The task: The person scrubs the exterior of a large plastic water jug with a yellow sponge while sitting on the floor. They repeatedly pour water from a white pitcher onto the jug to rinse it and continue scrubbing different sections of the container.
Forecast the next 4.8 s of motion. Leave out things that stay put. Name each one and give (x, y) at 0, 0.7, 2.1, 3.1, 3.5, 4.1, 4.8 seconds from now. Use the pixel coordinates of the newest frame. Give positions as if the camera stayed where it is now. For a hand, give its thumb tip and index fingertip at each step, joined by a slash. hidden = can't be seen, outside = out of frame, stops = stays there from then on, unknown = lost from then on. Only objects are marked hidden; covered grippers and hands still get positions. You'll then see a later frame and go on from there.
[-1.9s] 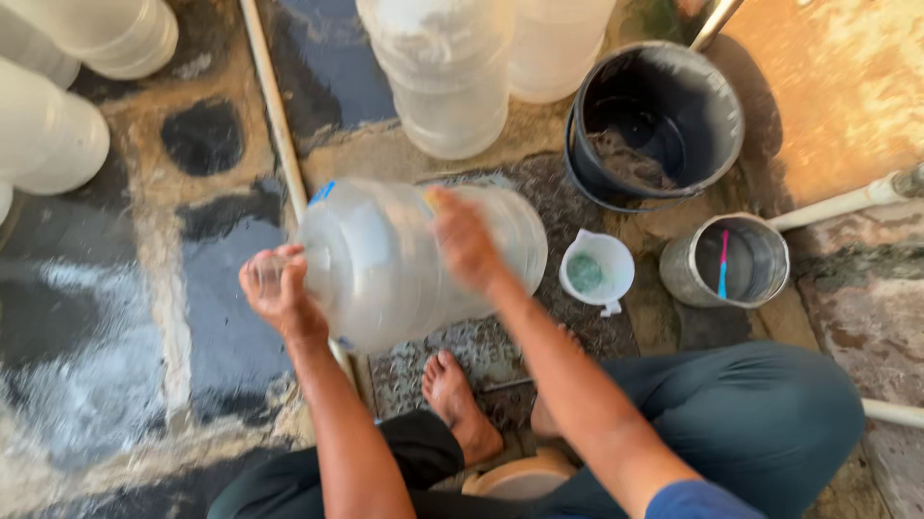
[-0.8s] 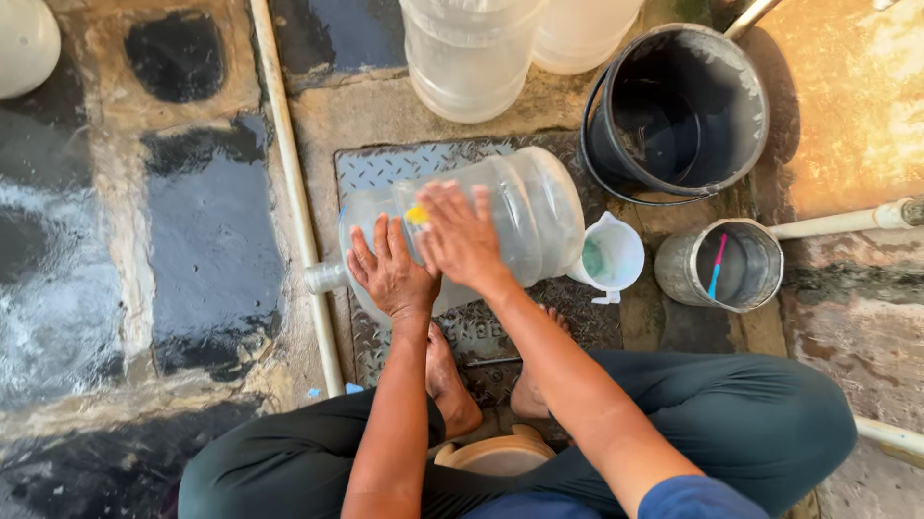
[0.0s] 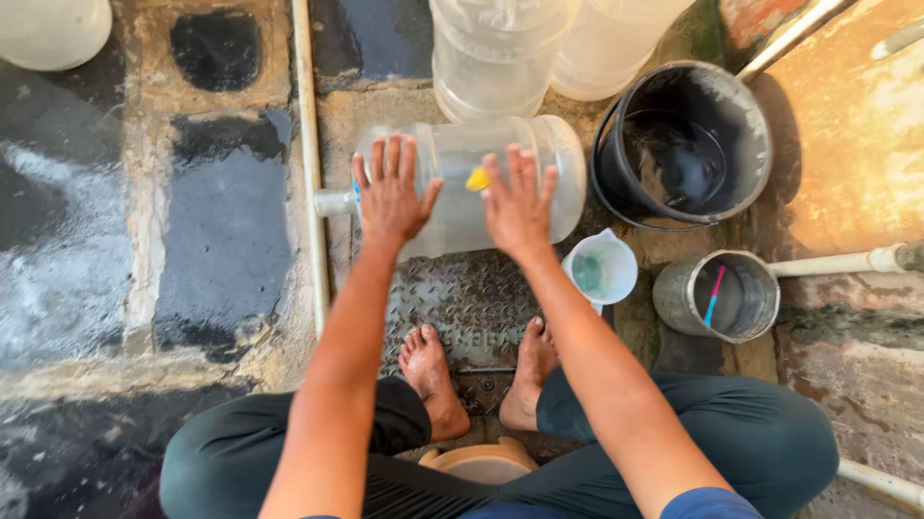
large clear plastic water jug: (462, 187) (474, 204) (437, 181) (471, 216) (482, 210) (478, 218) (468, 221)
yellow sponge: (479, 179) (543, 155) (521, 167) (457, 190) (591, 156) (584, 181) (441, 216)
left hand: (437, 183)/(410, 143) (463, 277)/(446, 253) (428, 179)/(401, 144) (454, 213)/(427, 183) (483, 295)/(458, 273) (449, 242)/(431, 215) (459, 296)/(436, 281)
right hand: (485, 198)/(490, 161) (544, 173)/(549, 144) (523, 176)/(531, 139) (462, 206)/(465, 173) (577, 170)/(591, 150) (586, 188)/(604, 162) (445, 228)/(457, 187)

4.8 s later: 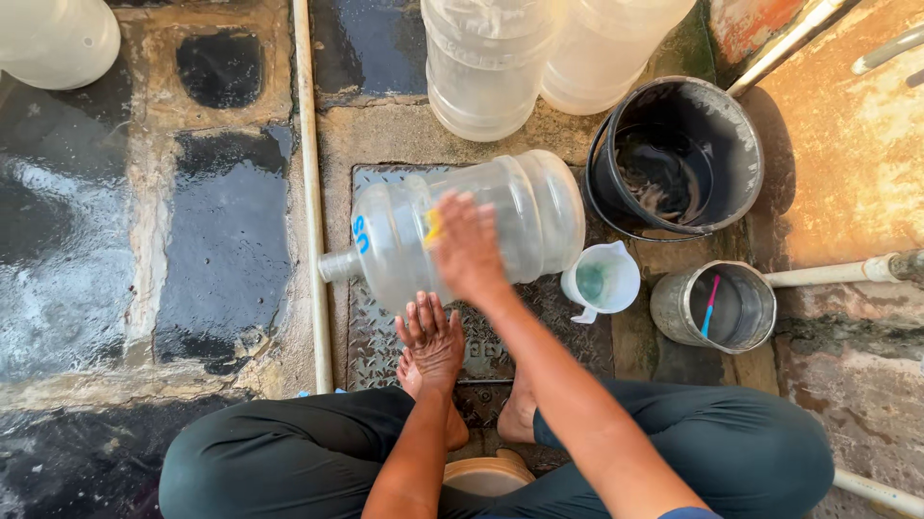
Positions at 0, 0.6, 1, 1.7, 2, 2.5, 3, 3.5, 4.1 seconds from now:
large clear plastic water jug: (462, 231) (467, 221) (432, 226) (441, 231) (439, 229) (469, 234) (437, 252) (445, 249) (452, 256)
yellow sponge: (433, 226) hidden hidden hidden hidden hidden hidden (382, 208) (392, 216)
left hand: (453, 305)/(430, 291) (457, 223)/(421, 186) (542, 226)/(510, 181) (420, 218)/(392, 194) (422, 215)/(396, 190) (442, 203)/(405, 174) (528, 228)/(503, 192) (389, 207)/(369, 197) (410, 224)/(383, 210)
right hand: (438, 239)/(449, 198) (556, 192)/(591, 188) (511, 264)/(556, 243) (643, 262)/(628, 256) (607, 211)/(584, 213) (562, 194)/(588, 195) (538, 277)/(569, 261) (572, 274)/(580, 262) (534, 219)/(519, 222)

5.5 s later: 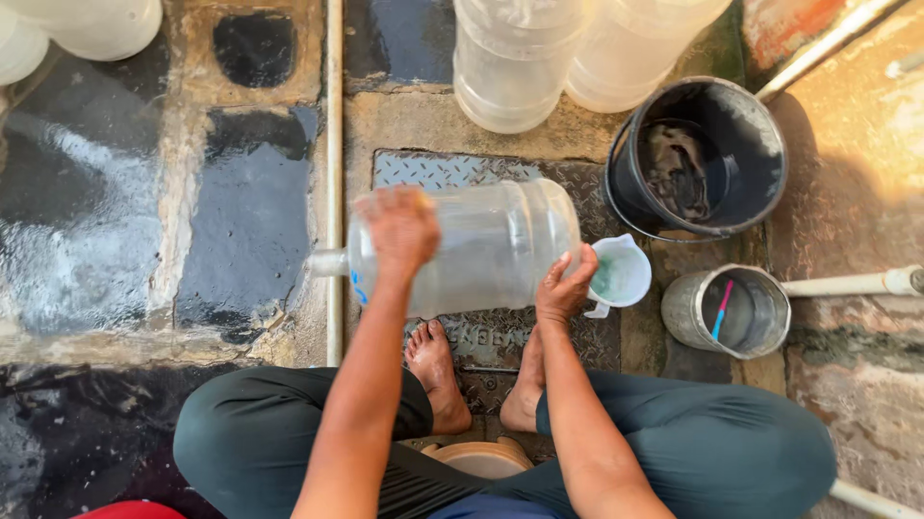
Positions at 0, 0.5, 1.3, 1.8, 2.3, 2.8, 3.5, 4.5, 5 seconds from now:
large clear plastic water jug: (459, 249) (454, 253) (462, 251) (459, 243) (449, 211) (453, 232) (454, 232) (459, 229) (469, 210)
yellow sponge: (424, 205) (414, 222) (426, 235) (426, 265) (464, 194) (422, 190) (411, 204) (513, 218) (510, 217)
left hand: (429, 205)/(410, 184) (434, 229)/(406, 202) (445, 240)/(420, 210) (444, 270)/(421, 239) (478, 193)/(449, 159) (430, 199)/(409, 172) (424, 208)/(398, 177) (509, 228)/(500, 202) (507, 230)/(502, 194)
right hand: (565, 254)/(588, 246) (553, 279)/(580, 277) (559, 283)/(574, 276) (571, 231)/(600, 225) (537, 214)/(573, 208) (539, 254)/(574, 241) (537, 277)/(572, 266) (543, 268)/(582, 259) (540, 281)/(577, 272)

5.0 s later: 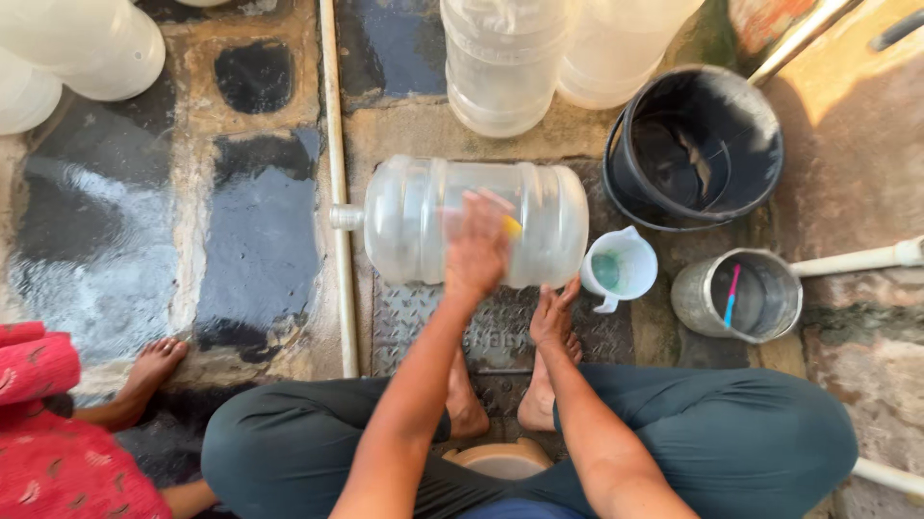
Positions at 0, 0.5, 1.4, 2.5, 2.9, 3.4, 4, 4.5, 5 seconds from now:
large clear plastic water jug: (471, 223) (471, 195) (467, 208) (478, 226) (454, 240) (457, 243) (468, 238) (480, 237) (480, 237)
yellow sponge: (511, 226) (405, 180) (421, 185) (417, 191) (541, 212) (458, 224) (453, 206) (480, 201) (454, 203)
left hand: (509, 239)/(502, 205) (407, 194)/(390, 170) (419, 194)/(413, 172) (418, 201)/(405, 178) (532, 223)/(532, 193) (465, 253)/(437, 203) (482, 261)/(439, 229) (453, 256)/(424, 234) (460, 275)/(434, 256)
right hand: (546, 287)/(581, 275) (565, 189)/(603, 186) (550, 278)/(574, 264) (564, 187)/(599, 186) (550, 248)/(582, 234) (472, 253)/(475, 220) (452, 227)/(460, 207) (462, 250)/(471, 219) (437, 244)/(452, 206)

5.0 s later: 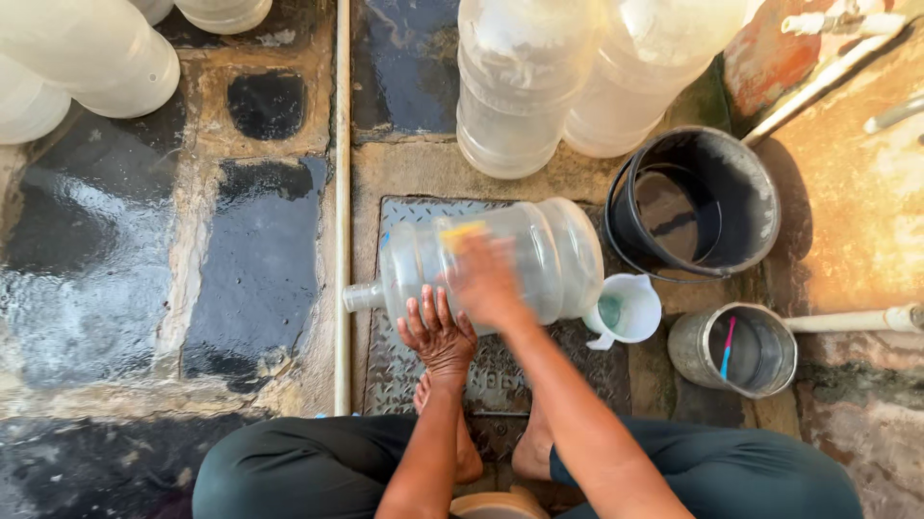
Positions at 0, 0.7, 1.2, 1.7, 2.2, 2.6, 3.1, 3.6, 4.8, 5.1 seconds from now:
large clear plastic water jug: (487, 270) (493, 249) (488, 238) (485, 262) (484, 257) (487, 254) (475, 258) (487, 268) (500, 252) (491, 257)
yellow sponge: (462, 235) (633, 285) (625, 278) (488, 235) (456, 236) (487, 232) (548, 209) (555, 213) (534, 217) (552, 215)
left hand: (464, 306)/(440, 287) (468, 286)/(444, 267) (465, 280)/(441, 254) (477, 331)/(459, 314) (487, 321)/(457, 306) (468, 294)/(447, 243) (464, 283)/(436, 265) (460, 311)/(440, 292) (480, 309)/(458, 289) (451, 261)/(429, 235)
right hand: (443, 275)/(460, 237) (628, 292)/(632, 289) (624, 278)/(625, 280) (471, 277)/(488, 246) (441, 275)/(453, 242) (470, 284)/(473, 242) (510, 233)/(536, 206) (515, 229)/(544, 207) (500, 242)/(527, 211) (529, 243)/(542, 216)

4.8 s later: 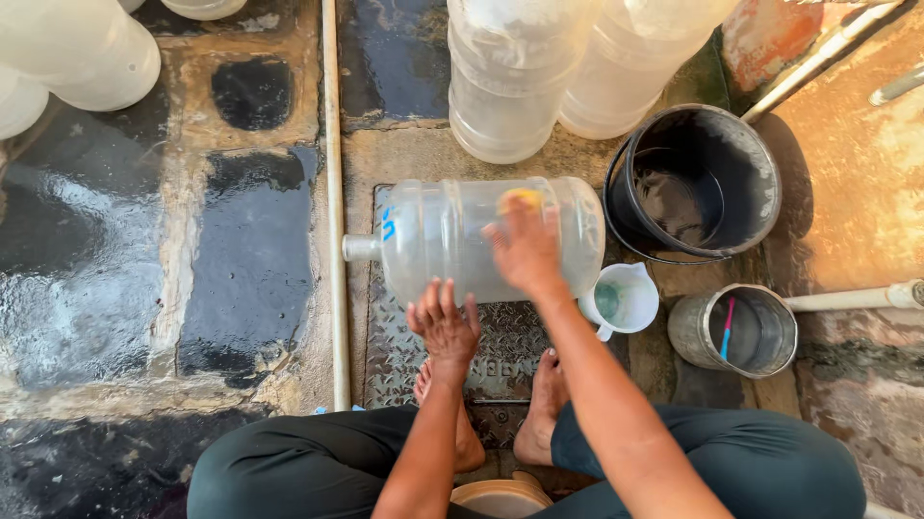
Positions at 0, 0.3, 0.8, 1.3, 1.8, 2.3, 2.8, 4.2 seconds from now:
large clear plastic water jug: (488, 239) (479, 245) (466, 233) (474, 249) (473, 246) (478, 246) (491, 249) (483, 240)
yellow sponge: (520, 202) (539, 199) (563, 241) (611, 257) (419, 239) (393, 240) (465, 225) (628, 240)
left hand: (470, 297)/(447, 279) (439, 251)/(414, 226) (433, 267)/(404, 248) (413, 255)/(380, 249) (409, 271)/(376, 262) (428, 283)/(386, 279) (447, 282)/(417, 271) (462, 273)/(435, 250)
right hand: (487, 229)/(512, 196) (516, 229)/(528, 200) (569, 255)/(575, 243) (613, 254)/(614, 250) (424, 265)/(431, 228) (394, 272)/(404, 234) (458, 256)/(477, 213) (623, 242)/(629, 242)

